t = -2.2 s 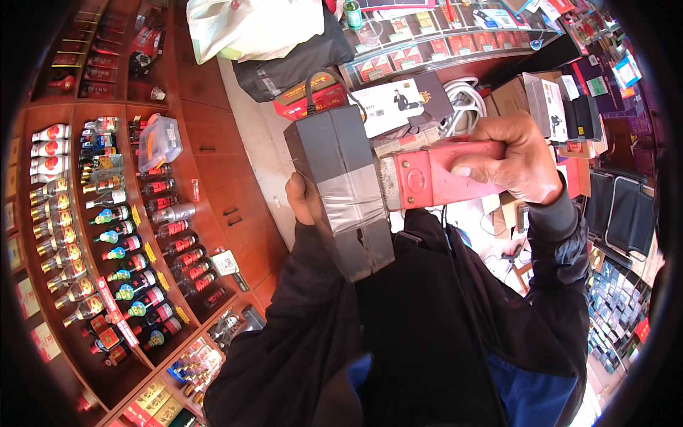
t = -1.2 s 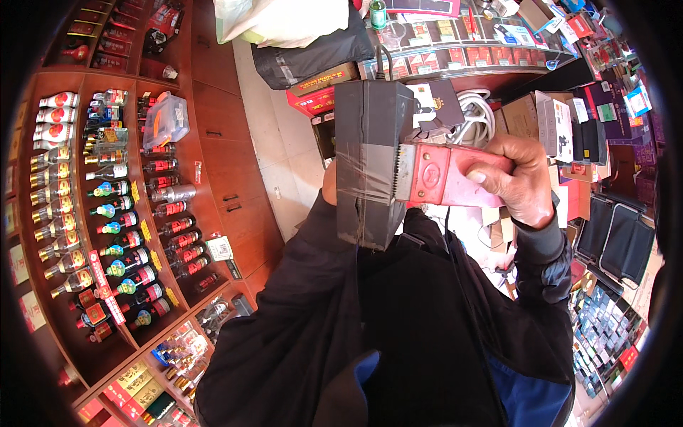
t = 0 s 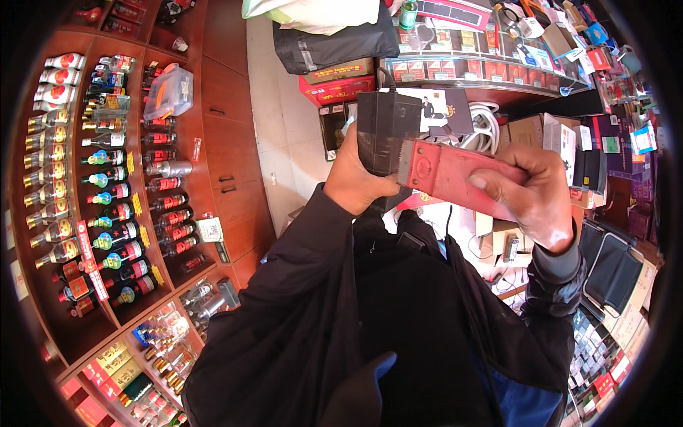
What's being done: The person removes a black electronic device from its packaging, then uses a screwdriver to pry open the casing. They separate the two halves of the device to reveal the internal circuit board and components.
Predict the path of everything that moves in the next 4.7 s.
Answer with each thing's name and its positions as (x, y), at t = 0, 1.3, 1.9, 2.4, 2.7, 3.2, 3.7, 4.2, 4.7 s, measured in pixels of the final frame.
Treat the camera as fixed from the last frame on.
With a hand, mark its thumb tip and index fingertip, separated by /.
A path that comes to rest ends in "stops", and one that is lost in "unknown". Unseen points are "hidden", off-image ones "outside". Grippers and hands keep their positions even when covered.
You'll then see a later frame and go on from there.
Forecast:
black charger wrapped in clear tape: (387, 139) (414, 149) (397, 145) (404, 159) (397, 159) (380, 134) (338, 151) (363, 124) (372, 108)
red tape dispenser: (459, 178) (464, 162) (489, 169) (486, 175) (468, 172) (464, 138) (515, 54) stops
left hand: (401, 182)/(387, 125) (414, 145)/(407, 113) (375, 130)/(382, 115) (407, 168)/(396, 125) (399, 177)/(392, 129) (372, 155)/(378, 113) (314, 173)/(333, 138) (349, 123)/(354, 103) (350, 99)/(368, 88)
right hand: (477, 181)/(488, 181) (485, 159)/(499, 172) (508, 172)/(520, 180) (501, 171)/(519, 182) (486, 174)/(510, 180) (470, 151)/(479, 147) (507, 68)/(513, 66) (440, 51)/(437, 32) (419, 114)/(406, 90)

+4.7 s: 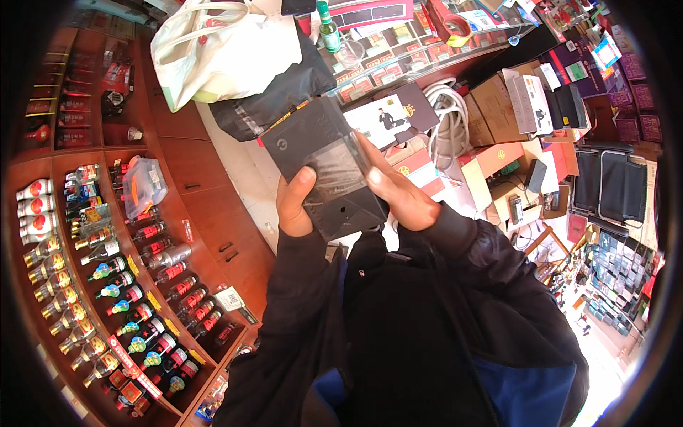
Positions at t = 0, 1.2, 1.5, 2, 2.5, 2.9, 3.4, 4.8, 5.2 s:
black charger wrapped in clear tape: (324, 169) (452, 220) (471, 225) (523, 299) (579, 344) (587, 361) (564, 403) (554, 270) (510, 270)
left hand: (300, 168)/(315, 142) (445, 187)/(446, 180) (468, 247)/(473, 197) (513, 222)/(513, 175) (552, 296)/(544, 299) (504, 305)/(520, 285) (535, 271)/(534, 267) (568, 263)/(559, 265) (524, 264)/(509, 267)
right hand: (370, 170)/(352, 131) (484, 215)/(457, 192) (488, 230)/(477, 203) (519, 327)/(533, 290) (581, 373)/(594, 354) (593, 380)/(604, 349) outside/(572, 419) (514, 306)/(501, 281) (499, 303)/(497, 293)

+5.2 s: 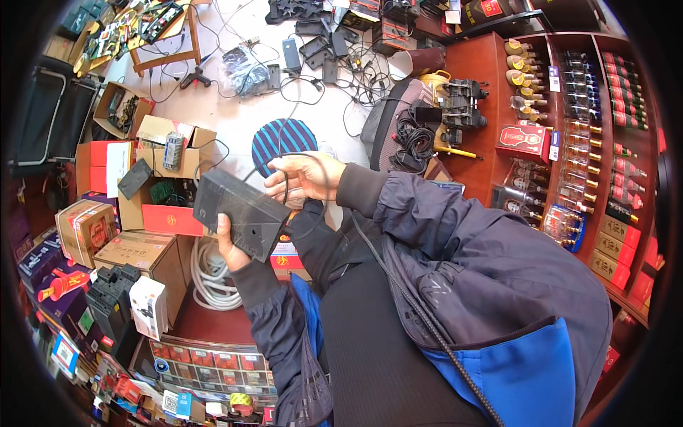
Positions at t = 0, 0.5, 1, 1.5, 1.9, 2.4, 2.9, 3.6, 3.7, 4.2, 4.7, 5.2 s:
black charger wrapped in clear tape: (241, 213) (272, 189) (358, 121) (460, 144) (430, 151) (433, 151) (433, 151) (433, 151) hidden hidden hidden hidden
left hand: (216, 217)/(234, 196) (250, 186)/(262, 177) (340, 103)/(337, 110) (331, 112)/(320, 116) (284, 135)/(277, 137) (264, 150)/(259, 150) (201, 179)/(188, 156) (205, 212)/(195, 203) (208, 201)/(198, 192) (204, 109)/(201, 107) (258, 79)/(257, 78) (234, 36)/(235, 33)
right hand: (276, 158)/(271, 170) (289, 186)/(277, 163) (380, 122)/(360, 97) (463, 153)/(464, 140) (436, 150)/(432, 152) (396, 180)/(395, 186) (392, 161)/(399, 162) (403, 142)/(407, 143) (407, 127)/(412, 126) (352, 61)/(360, 57) (280, 59)/(282, 59) outside

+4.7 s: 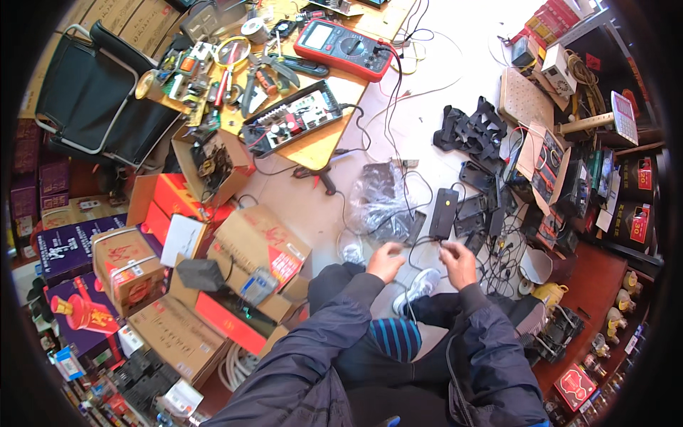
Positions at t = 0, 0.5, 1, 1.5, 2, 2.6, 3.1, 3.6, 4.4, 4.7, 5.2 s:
black charger with green and white label: (443, 213) (443, 213) (443, 213) (443, 213) (443, 213) (443, 213) (443, 213) (443, 213) (443, 209) (449, 209) (476, 215)
left hand: (401, 258)/(400, 247) (406, 200)/(407, 187) (388, 193)/(390, 181) (379, 191)/(381, 180) (378, 189)/(379, 179) (363, 190)/(363, 180) (367, 206)/(368, 197) (436, 167)/(439, 158) (418, 158)/(423, 141) (431, 159)/(436, 142) (457, 160)/(463, 147)
right hand: (442, 251)/(442, 247) (377, 66)/(375, 58) (362, 39)/(360, 33) (355, 34)/(361, 28) (348, 28)/(353, 23) (482, 286)/(480, 275) (456, 372)/(455, 363) (476, 334)/(480, 312) (430, 231)/(451, 226) (449, 225)/(448, 225) (469, 239)/(475, 231)

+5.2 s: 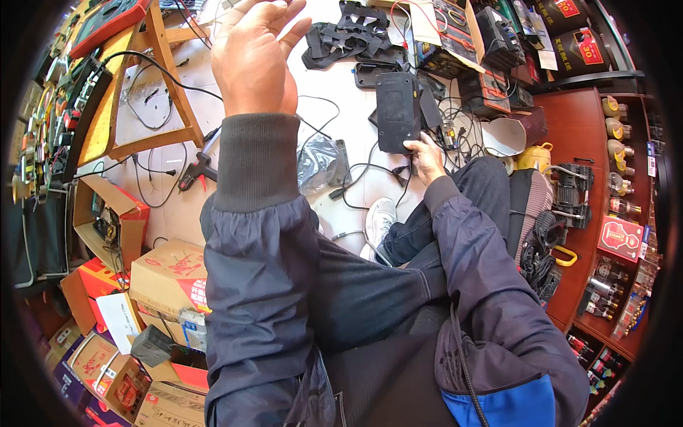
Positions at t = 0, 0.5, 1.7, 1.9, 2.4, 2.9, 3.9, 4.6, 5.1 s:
black charger with green and white label: (398, 112) (436, 46) (402, 110) (398, 130) (382, 133) (361, 125) (387, 123) (359, 117) (402, 116)
left hand: (266, 7)/outside (246, 12)/outside (376, 87)/(391, 81) (382, 113)/(394, 100) (351, 122)/(382, 110) (370, 114)/(330, 84) (399, 123)/(346, 74) (384, 113)/(335, 86) (389, 118)/(378, 102)
right hand: (407, 143)/(409, 131) (449, 74)/(447, 64) (439, 170)/(416, 139) (428, 178)/(404, 143) (424, 154)/(384, 150) (397, 162)/(382, 117) (410, 165)/(394, 107) (362, 182)/(390, 115) (433, 163)/(406, 123)

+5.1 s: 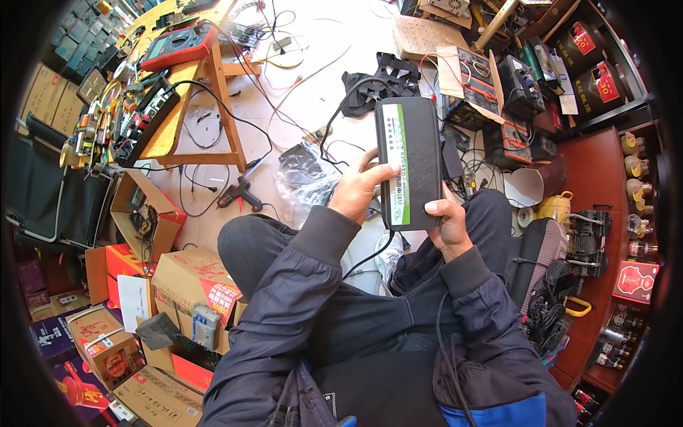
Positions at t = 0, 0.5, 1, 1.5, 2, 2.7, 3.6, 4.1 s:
black charger with green and white label: (409, 163) (414, 165) (415, 165) (415, 166) (417, 168) (423, 168) (417, 171) (408, 167)
left hand: (395, 164)/(392, 150) (393, 182)/(393, 148) (394, 182)/(392, 149) (395, 181)/(391, 150) (400, 186)/(392, 148) (416, 184)/(401, 146) (399, 180)/(393, 150) (382, 167)/(390, 152)
right hand: (432, 205)/(415, 170) (435, 202)/(417, 173) (436, 202)/(417, 175) (437, 201)/(418, 176) (433, 186)/(416, 179) (446, 175)/(424, 170) (433, 183)/(413, 179) (429, 191)/(418, 180)

